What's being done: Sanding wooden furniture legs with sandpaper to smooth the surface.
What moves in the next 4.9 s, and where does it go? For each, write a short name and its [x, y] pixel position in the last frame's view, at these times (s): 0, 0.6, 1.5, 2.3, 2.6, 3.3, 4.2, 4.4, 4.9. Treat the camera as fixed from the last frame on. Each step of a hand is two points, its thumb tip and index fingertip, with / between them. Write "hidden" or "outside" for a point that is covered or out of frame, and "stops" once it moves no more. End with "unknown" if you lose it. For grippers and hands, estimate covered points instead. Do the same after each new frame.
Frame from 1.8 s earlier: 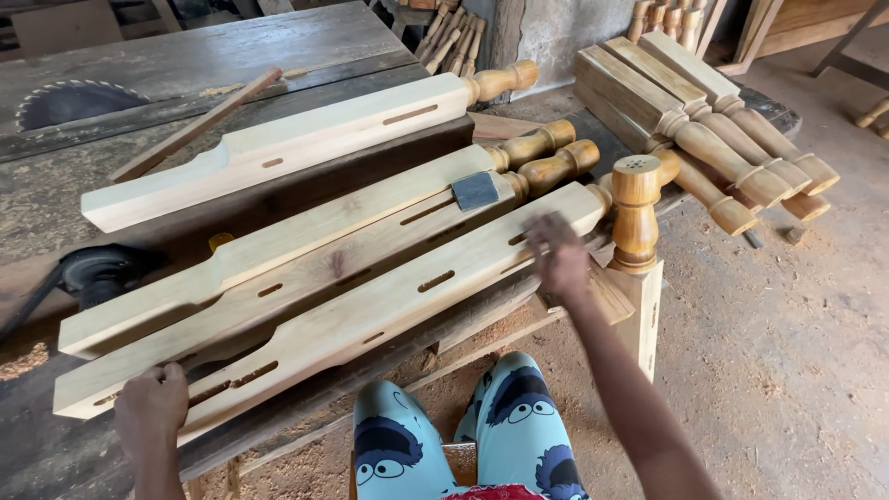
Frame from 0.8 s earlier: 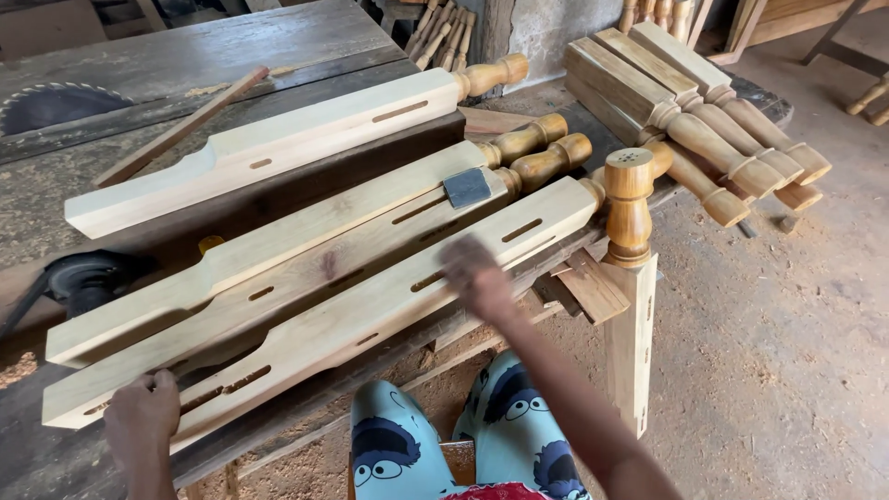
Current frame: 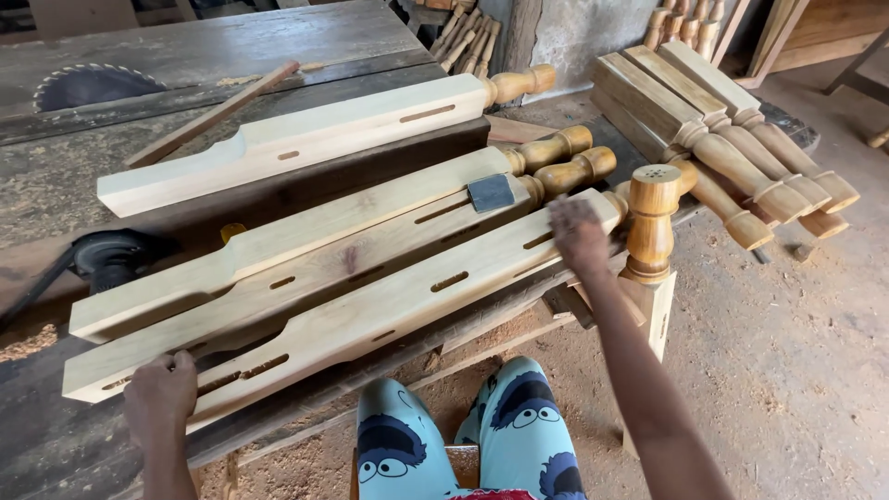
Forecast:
small worn piece of sandpaper: [567, 212] [473, 246] [432, 268] [447, 275] [428, 286] [428, 293] [468, 274] [379, 308] [527, 238]
right hand: [548, 212]/[553, 202] [458, 261]/[451, 246] [414, 294]/[410, 270] [431, 280]/[422, 274] [419, 304]/[407, 294] [412, 304]/[401, 293] [463, 278]/[449, 283] [363, 333]/[357, 312] [508, 237]/[510, 231]

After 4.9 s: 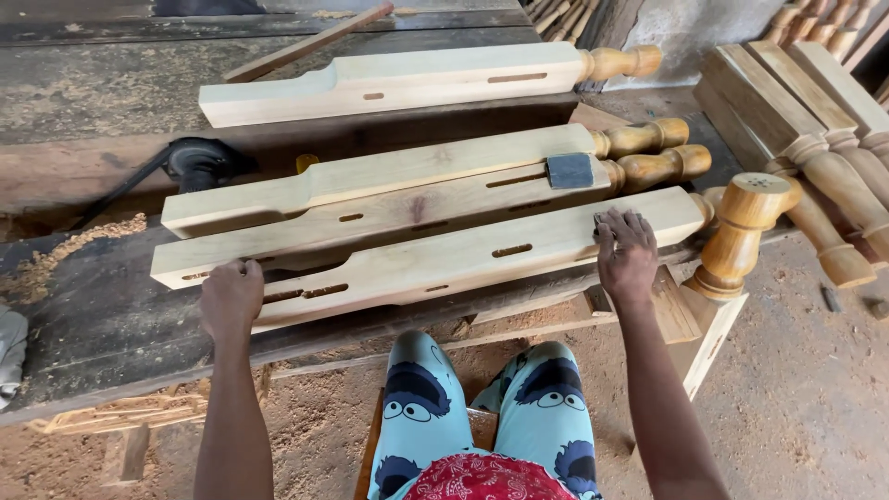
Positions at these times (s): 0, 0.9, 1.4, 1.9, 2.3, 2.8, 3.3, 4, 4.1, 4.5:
small worn piece of sandpaper: [615, 226] [532, 227] [390, 260] [421, 253] [401, 255] [450, 239] [382, 258] [533, 224] [524, 225] [336, 268]
left hand: [250, 263]/[243, 269] [249, 264]/[244, 272] [252, 262]/[250, 276] [253, 262]/[251, 274] [249, 261]/[249, 277] [250, 265]/[252, 282] [252, 264]/[249, 280] [252, 264]/[252, 281] [249, 262]/[247, 277] [248, 266]/[251, 288]
right hand: [595, 221]/[597, 215] [510, 234]/[511, 220] [363, 275]/[370, 248] [398, 268]/[399, 249] [374, 273]/[382, 245] [425, 253]/[430, 234] [356, 273]/[363, 248] [513, 224]/[517, 215] [504, 223]/[510, 213] [318, 290]/[318, 265]

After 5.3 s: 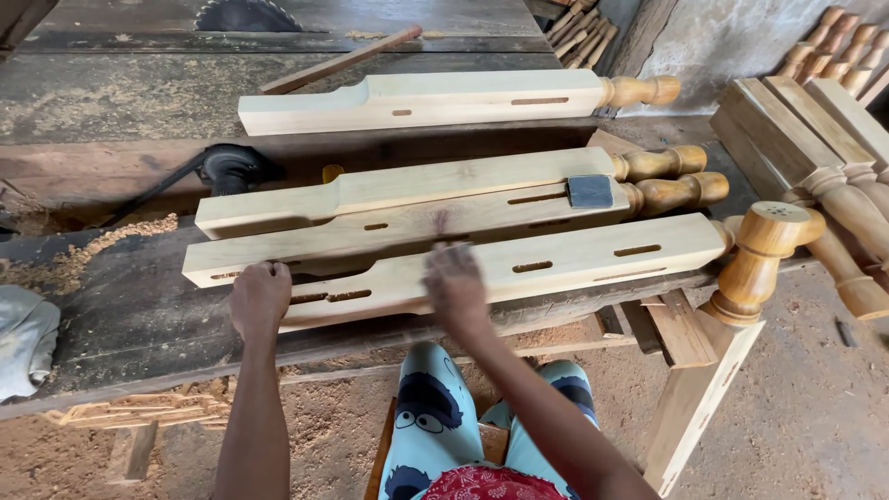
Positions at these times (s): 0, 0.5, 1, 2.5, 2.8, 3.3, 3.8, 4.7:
small worn piece of sandpaper: [449, 261] [421, 269] [497, 262] [466, 286] [597, 261] [387, 280] [594, 263] [531, 258]
left hand: [279, 266]/[278, 289] [279, 266]/[277, 282] [282, 266]/[277, 275] [279, 266]/[276, 278] [280, 267]/[274, 275] [277, 268]/[275, 283] [278, 267]/[274, 276] [424, 309]/[404, 268]
right hand: [424, 275]/[432, 253] [400, 285]/[400, 265] [475, 268]/[482, 254] [451, 298]/[439, 283] [578, 259]/[579, 251] [365, 300]/[367, 278] [576, 260]/[574, 250] [514, 272]/[515, 254]

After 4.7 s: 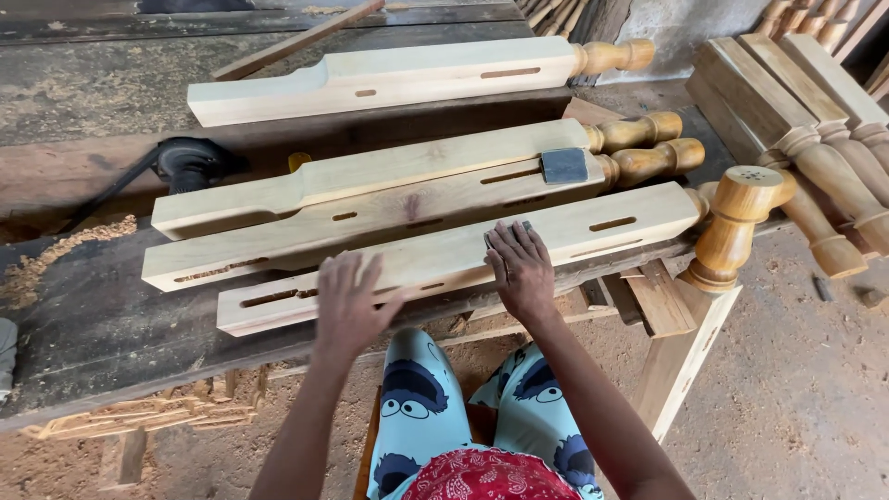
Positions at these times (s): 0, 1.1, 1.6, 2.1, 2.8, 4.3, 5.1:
small worn piece of sandpaper: [506, 237] [507, 238] [475, 246] [350, 255] [393, 254] [443, 270] [336, 281]
left hand: [400, 296]/[377, 256] [393, 295]/[359, 255] [291, 272]/[272, 294] [280, 272]/[269, 280] [282, 273]/[271, 287] [275, 271]/[267, 277] [279, 271]/[269, 279]
right hand: [489, 253]/[490, 234] [490, 253]/[493, 233] [451, 256]/[457, 231] [328, 277]/[328, 255] [368, 272]/[370, 242] [427, 288]/[418, 268] [314, 323]/[303, 297]

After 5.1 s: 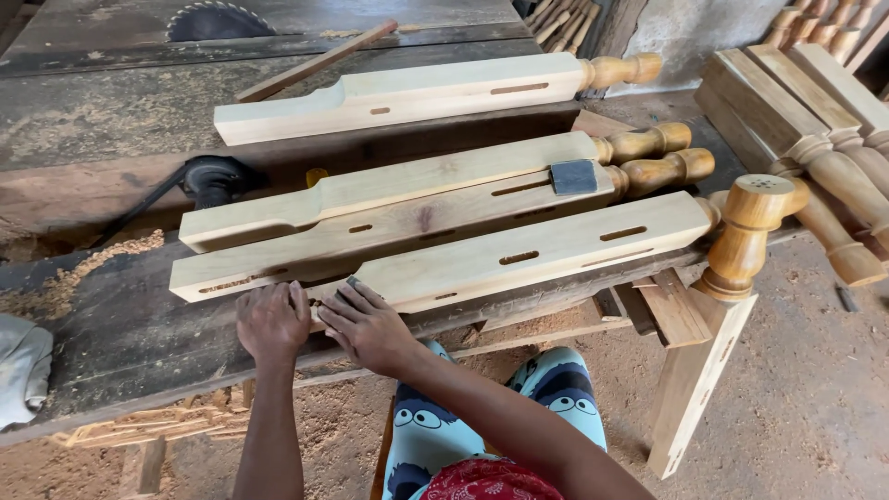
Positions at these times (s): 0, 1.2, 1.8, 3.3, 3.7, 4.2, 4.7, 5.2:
small worn piece of sandpaper: [350, 292] [374, 288] [418, 285] [380, 290] [623, 241] [417, 286] [476, 264] [413, 277]
right hand: [329, 333]/[319, 308] [355, 327]/[344, 304] [399, 314]/[393, 290] [358, 326]/[350, 302] [613, 249]/[612, 239] [397, 309]/[392, 284] [462, 274]/[452, 264] [394, 298]/[389, 277]

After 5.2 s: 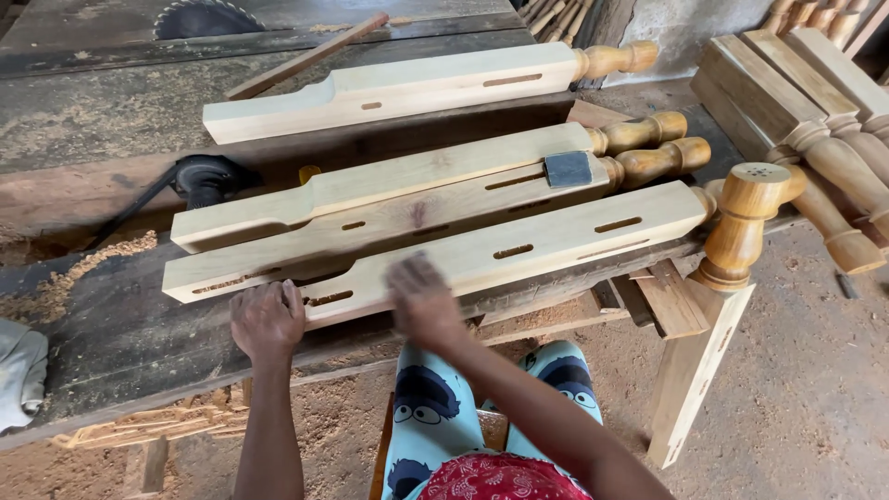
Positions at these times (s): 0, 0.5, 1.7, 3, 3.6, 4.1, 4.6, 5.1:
small worn piece of sandpaper: [411, 272] [488, 241] [492, 234] [640, 210] [519, 263] [695, 209] [535, 260] [685, 207]
left hand: [289, 282]/[280, 291] [288, 283]/[278, 292] [286, 285]/[277, 294] [287, 283]/[278, 293] [289, 285]/[277, 292] [290, 286]/[277, 290] [292, 291]/[283, 301] [286, 291]/[284, 309]
right hand: [393, 294]/[387, 273] [468, 258]/[467, 242] [475, 247]/[473, 231] [618, 203]/[626, 195] [509, 279]/[501, 261] [682, 207]/[683, 198] [520, 277]/[514, 260] [666, 204]/[670, 193]

